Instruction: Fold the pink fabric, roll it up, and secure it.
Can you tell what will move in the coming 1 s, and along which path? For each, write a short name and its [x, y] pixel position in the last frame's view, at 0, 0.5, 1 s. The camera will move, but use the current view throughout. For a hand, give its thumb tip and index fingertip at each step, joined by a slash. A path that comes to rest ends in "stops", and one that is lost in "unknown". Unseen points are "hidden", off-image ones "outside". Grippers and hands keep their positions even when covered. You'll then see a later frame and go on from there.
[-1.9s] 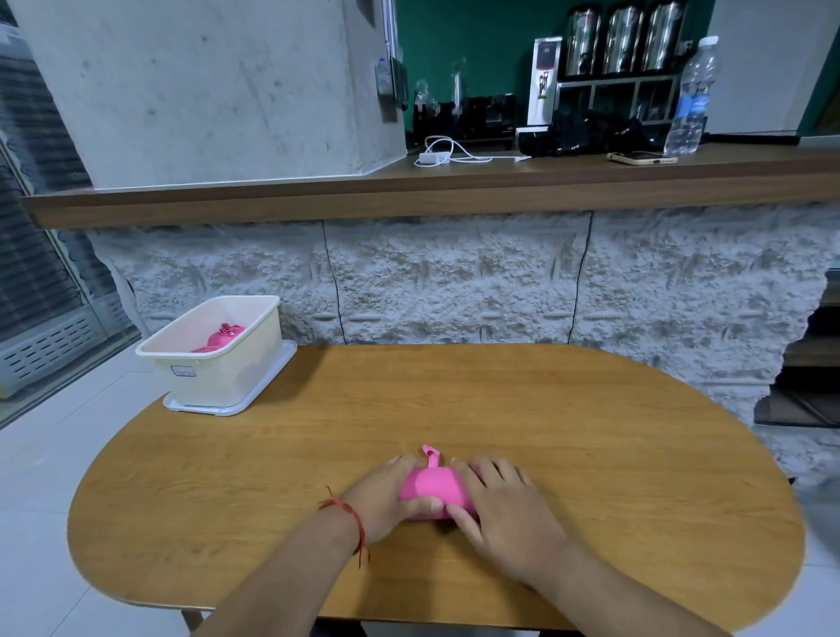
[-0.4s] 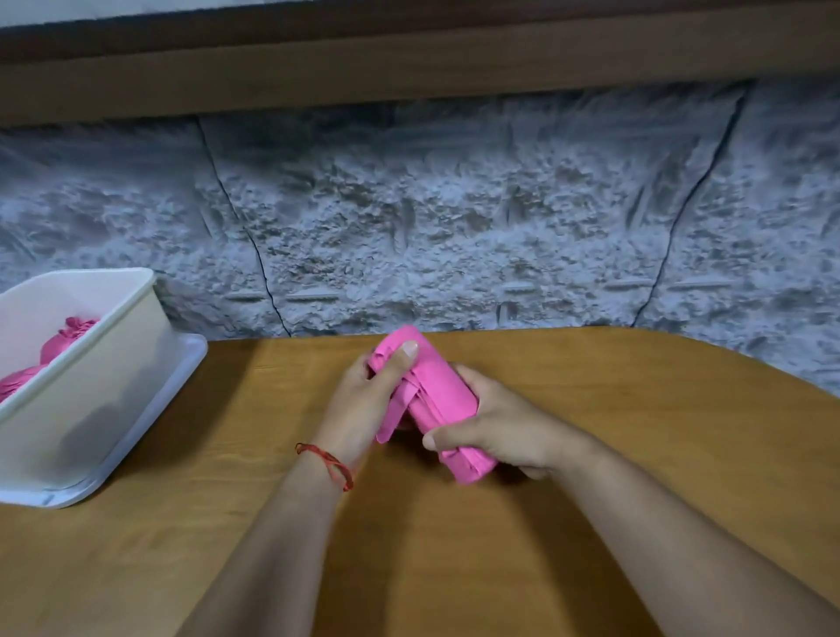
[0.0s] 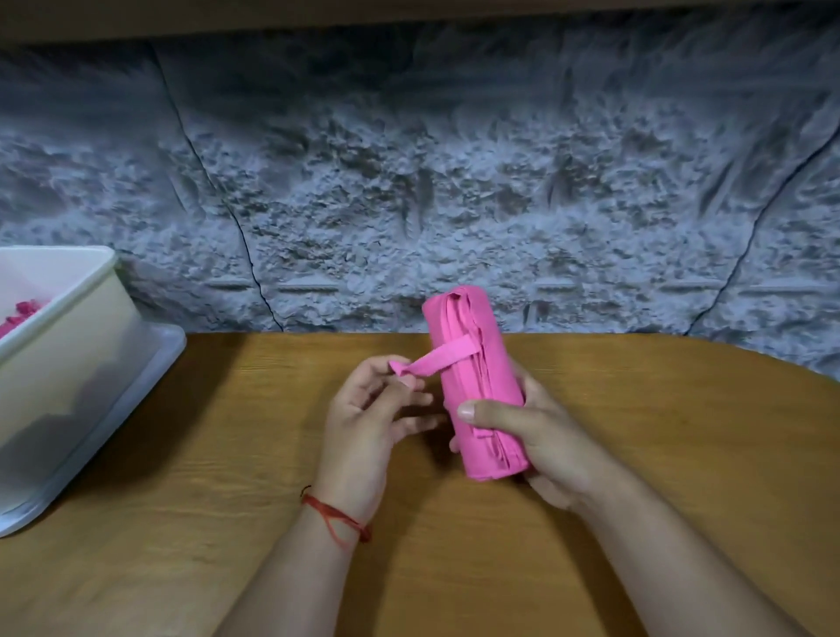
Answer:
pink fabric roll with strap: [474, 382] [471, 382] [495, 367]
left hand: [414, 379]/[415, 375] [426, 398]/[409, 355] [430, 405]/[413, 394]
right hand: [458, 417]/[458, 362] [452, 412]/[451, 357] [477, 387]/[463, 366]

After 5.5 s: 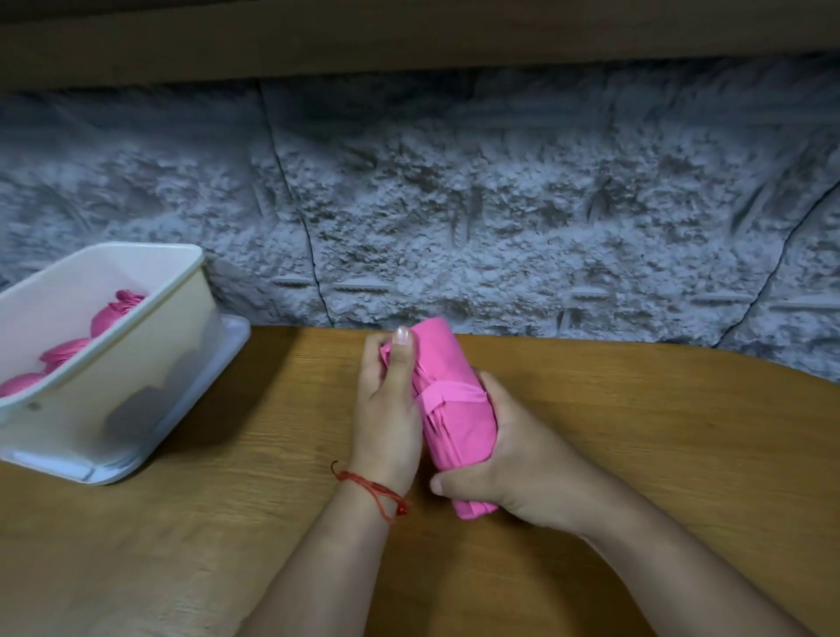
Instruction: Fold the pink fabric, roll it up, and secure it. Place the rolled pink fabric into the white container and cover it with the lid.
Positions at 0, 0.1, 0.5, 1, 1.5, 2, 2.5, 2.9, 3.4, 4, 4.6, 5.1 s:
pink fabric roll with strap: [450, 414] [439, 426] [181, 401] outside outside [65, 316] [102, 313] [102, 313] [102, 313] [102, 313] [577, 544] outside
white plastic container: [98, 355] [98, 355] [98, 355] [94, 362] [119, 368] [111, 365] [122, 368] [245, 420] outside outside stops
white plastic lid: [144, 420] [144, 420] [144, 420] [144, 420] [144, 420] [144, 420] [173, 441] [292, 497] outside outside stops
smooth pink fabric roll: [20, 385] [20, 385] [20, 385] [20, 385] [20, 385] [20, 385] [20, 385] [20, 385] [20, 385] [20, 385] [466, 609] [517, 613]
right hand: [433, 485]/[435, 382] [423, 498]/[422, 384] [214, 478]/[192, 326] outside [46, 313]/[23, 250] [70, 287]/[106, 257] [193, 289]/[215, 240] [339, 360]/[351, 312] outside unknown

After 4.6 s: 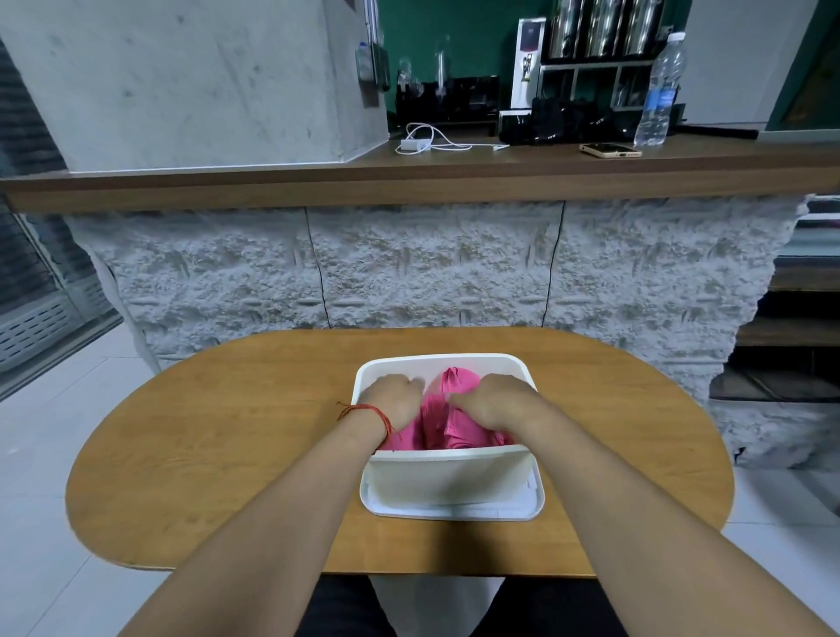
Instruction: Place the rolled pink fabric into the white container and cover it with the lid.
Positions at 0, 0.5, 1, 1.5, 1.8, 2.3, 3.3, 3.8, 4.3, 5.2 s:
pink fabric roll with strap: [459, 410] [483, 421] [482, 427] [471, 338] [471, 338] [471, 338] [471, 338] [471, 338] [471, 338] hidden
white plastic container: [446, 431] [446, 431] [446, 431] [446, 431] [450, 432] [443, 378] [436, 345] stops
white plastic lid: [451, 499] [451, 499] [451, 499] [451, 499] [451, 499] [451, 499] [451, 499] [444, 459] [432, 249] [436, 332]
smooth pink fabric roll: [404, 431] [419, 404] [418, 405] [424, 409] [417, 327] [417, 327] [417, 327] [417, 327] [417, 327] hidden
left hand: [414, 382]/[412, 400] [446, 402]/[406, 400] [429, 397]/[389, 395] [419, 391]/[407, 399] [354, 398]/[350, 414] [355, 368]/[366, 375] [366, 319]/[375, 334] [369, 392]/[376, 423] [338, 224]/[356, 233] [366, 333]/[364, 330]
right hand: [450, 392]/[479, 403] [494, 407]/[495, 416] [482, 436]/[483, 431] [504, 384]/[493, 373] [527, 398]/[534, 411] [497, 339]/[498, 358] [498, 306]/[482, 324] [509, 378]/[504, 408] [532, 215]/[517, 221] [498, 328]/[501, 321]

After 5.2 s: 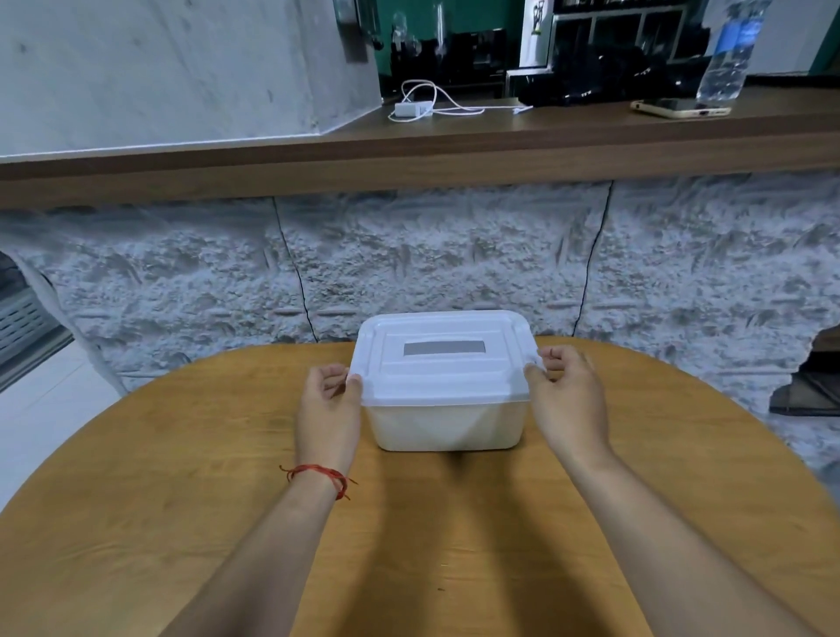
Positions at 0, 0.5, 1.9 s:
white plastic lid: [445, 355] [443, 351] [439, 317]
left hand: [352, 374]/[348, 369] [430, 361]/[396, 331] [430, 320]/[402, 298]
right hand: [532, 364]/[536, 352] [454, 356]/[481, 336] [437, 318]/[460, 294]

